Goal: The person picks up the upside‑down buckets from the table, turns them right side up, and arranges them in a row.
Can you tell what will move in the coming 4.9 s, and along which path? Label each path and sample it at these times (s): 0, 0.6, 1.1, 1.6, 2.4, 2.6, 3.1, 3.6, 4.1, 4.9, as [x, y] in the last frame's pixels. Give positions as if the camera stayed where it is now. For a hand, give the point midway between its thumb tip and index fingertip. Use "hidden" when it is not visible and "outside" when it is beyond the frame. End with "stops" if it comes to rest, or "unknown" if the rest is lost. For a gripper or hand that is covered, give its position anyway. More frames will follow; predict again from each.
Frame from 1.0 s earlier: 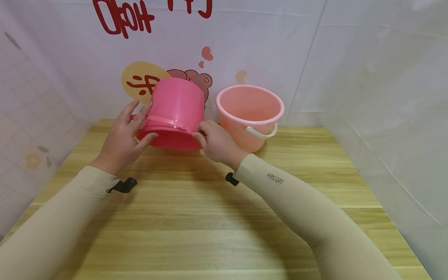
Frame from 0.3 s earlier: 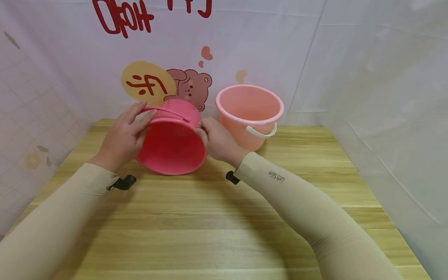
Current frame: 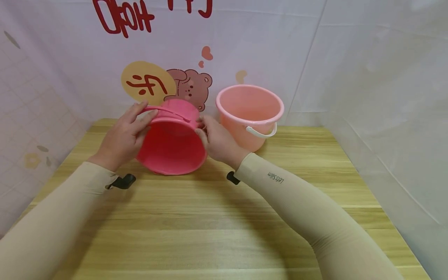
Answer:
dark pink plastic bucket: [174, 138] [174, 138] [174, 139] [173, 136] [171, 131] [171, 131] [170, 129] [170, 126] [170, 125] [170, 122]
left hand: [154, 119] [155, 115] [154, 113] [146, 115] [140, 109] [140, 109] [138, 110] [137, 109] stops
right hand: [193, 128] [188, 124] [191, 119] [194, 113] [201, 116] [201, 115] [200, 112] [199, 115] [198, 116] [193, 125]

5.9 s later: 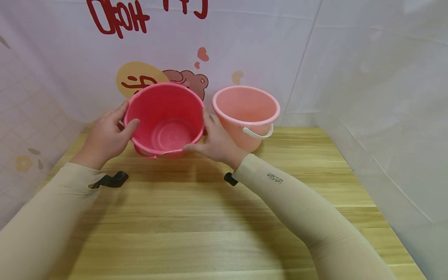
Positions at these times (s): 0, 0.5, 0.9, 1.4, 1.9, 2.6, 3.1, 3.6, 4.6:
dark pink plastic bucket: [166, 122] [167, 123] [167, 123] [168, 124] [171, 125] [171, 125] [171, 125] [172, 124] [175, 122]
left hand: [132, 110] [134, 112] [137, 114] [139, 116] [145, 115] [147, 113] [148, 111] [149, 110] [152, 108]
right hand: [190, 124] [190, 122] [191, 120] [192, 118] [188, 118] [187, 115] [187, 113] [189, 113] [191, 110]

